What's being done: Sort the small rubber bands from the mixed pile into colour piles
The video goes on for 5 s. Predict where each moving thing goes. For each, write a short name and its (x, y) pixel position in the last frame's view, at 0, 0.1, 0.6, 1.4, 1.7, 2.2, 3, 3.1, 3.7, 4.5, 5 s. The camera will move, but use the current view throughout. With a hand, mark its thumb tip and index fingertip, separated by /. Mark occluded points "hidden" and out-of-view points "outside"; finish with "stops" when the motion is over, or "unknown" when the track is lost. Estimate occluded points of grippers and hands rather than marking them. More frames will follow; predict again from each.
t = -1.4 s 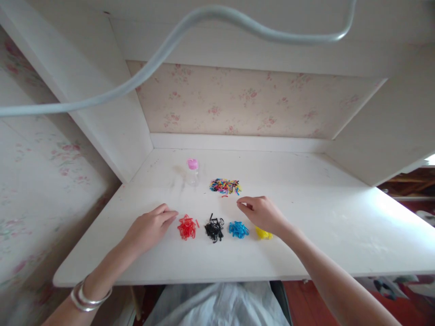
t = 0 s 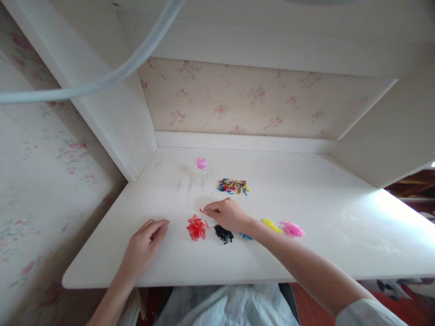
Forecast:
pink rubber band: hidden hidden (217, 209) (245, 205) (287, 222) (286, 223) (283, 224) (282, 224) (280, 223) hidden hidden
blue rubber band: hidden hidden (227, 203) (227, 203) (227, 203) (227, 203) (227, 203) (227, 203) (227, 203) (226, 203) (250, 218)
left hand: (166, 228)/(169, 225) (167, 228)/(169, 225) (186, 220)/(188, 219) (246, 206)/(244, 209) (286, 219)/(283, 220) (256, 194)/(256, 198) (181, 231)/(182, 229) (181, 231)/(182, 229) (181, 232)/(182, 230) (181, 232)/(184, 231) (206, 235)/(211, 230)
right hand: (208, 211)/(206, 218) (209, 214)/(210, 223) (282, 225)/(276, 223) (323, 235)/(318, 231) (322, 237)/(317, 232) (317, 234)/(311, 228) (297, 230)/(287, 233) (299, 230)/(289, 232) (296, 227)/(285, 231) (230, 204)/(229, 204) (254, 218)/(250, 221)

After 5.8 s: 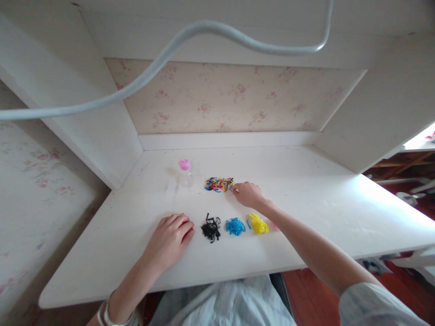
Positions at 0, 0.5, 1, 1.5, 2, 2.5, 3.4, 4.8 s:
blue rubber band: (233, 190) (239, 205) (233, 218) hidden hidden hidden hidden hidden
small rubber band: hidden hidden hidden hidden hidden (218, 187) (229, 206) hidden
left hand: (192, 230)/(195, 230) (200, 233)/(203, 233) (202, 234)/(205, 235) (199, 234)/(202, 233) (214, 204)/(215, 208) (219, 191)/(219, 192) (230, 207)/(230, 210) (155, 238)/(156, 234)
right hand: (235, 190)/(235, 193) (246, 203)/(244, 208) (252, 217)/(250, 223) (253, 224)/(252, 231) (273, 215)/(265, 215) (291, 227)/(285, 222) (293, 227)/(287, 223) (237, 187)/(237, 190)

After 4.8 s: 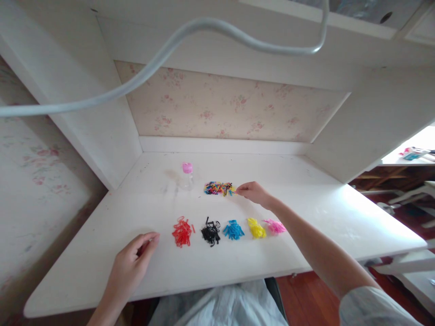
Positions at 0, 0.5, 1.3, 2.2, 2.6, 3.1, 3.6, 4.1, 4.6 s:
yellow rubber band: (235, 191) (246, 195) (236, 196) (251, 217) hidden hidden hidden hidden hidden
pink rubber band: hidden hidden (237, 201) (237, 201) (237, 201) (249, 202) (274, 216) hidden hidden
left hand: (157, 240)/(156, 237) (159, 239)/(158, 237) (161, 241)/(160, 237) (161, 240)/(161, 237) (161, 240)/(161, 237) (162, 240)/(160, 238) (177, 232)/(175, 229) (219, 205)/(219, 208) (235, 194)/(232, 196)
right hand: (237, 191)/(236, 195) (249, 196)/(246, 199) (242, 198)/(238, 196) (255, 216)/(251, 220) (246, 203)/(242, 201) (253, 203)/(251, 205) (282, 215)/(277, 218) (289, 210)/(283, 210) (290, 211)/(285, 210)

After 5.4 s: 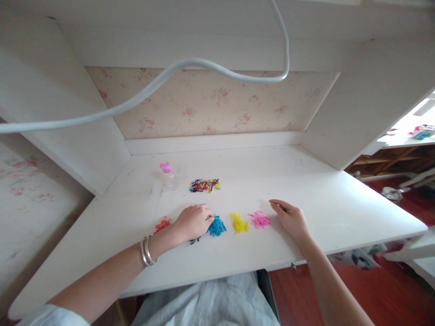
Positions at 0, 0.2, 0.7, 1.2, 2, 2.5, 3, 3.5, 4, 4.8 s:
blue rubber band: hidden hidden hidden (218, 187) (212, 214) (213, 217) hidden hidden hidden hidden
yellow rubber band: hidden hidden hidden hidden (219, 191) (219, 191) (219, 191) (219, 191) (220, 191) (232, 212)
left hand: (214, 218)/(213, 223) (210, 214)/(210, 219) (140, 236)/(142, 234) (134, 245)/(138, 245) (137, 245)/(141, 244) (141, 241)/(144, 241) (198, 212)/(200, 216) (215, 195)/(213, 196) (222, 194)/(219, 190) (229, 209)/(231, 212)
right hand: (273, 204)/(269, 203) (273, 204)/(270, 203) (238, 192)/(235, 193) (220, 187)/(219, 189) (215, 208)/(214, 212) (226, 203)/(224, 206) unknown

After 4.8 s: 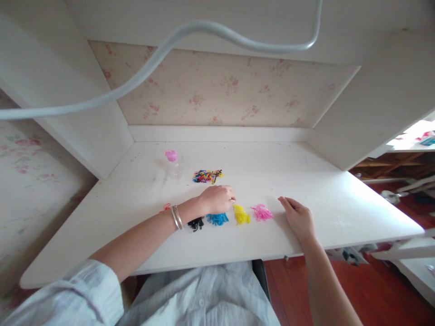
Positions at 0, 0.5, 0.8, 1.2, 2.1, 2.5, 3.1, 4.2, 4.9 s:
black rubber band: hidden hidden hidden (211, 183) (190, 210) hidden hidden hidden hidden
left hand: (233, 200)/(234, 204) (151, 211)/(154, 209) (140, 218)/(144, 217) (141, 219)/(145, 218) (144, 219)/(147, 218) (144, 220)/(147, 219) (190, 194)/(192, 192) (193, 179)/(194, 181) (192, 177)/(192, 183)
right hand: (280, 199)/(278, 200) (263, 192)/(261, 195) (223, 188)/(222, 189) (210, 183)/(212, 185) (194, 209)/(195, 216) (214, 201)/(212, 207) (288, 206)/(289, 204) (285, 208)/(285, 207) (284, 208)/(284, 208)

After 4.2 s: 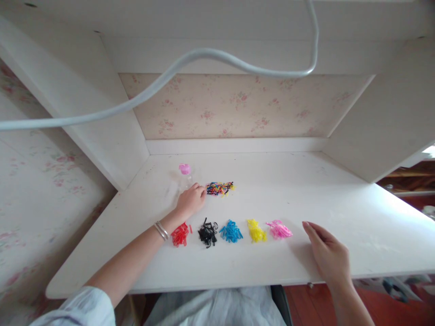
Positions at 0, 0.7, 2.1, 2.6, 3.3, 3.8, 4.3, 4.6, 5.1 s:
black rubber band: hidden hidden (201, 196) (201, 196) (202, 194) (205, 221) hidden hidden hidden
left hand: (206, 191)/(206, 194) (205, 190)/(205, 195) (192, 221)/(196, 225) (160, 242)/(164, 241) (163, 244)/(169, 241) (164, 244)/(170, 243) (169, 236)/(175, 235) (197, 211)/(199, 214) (204, 194)/(205, 195)

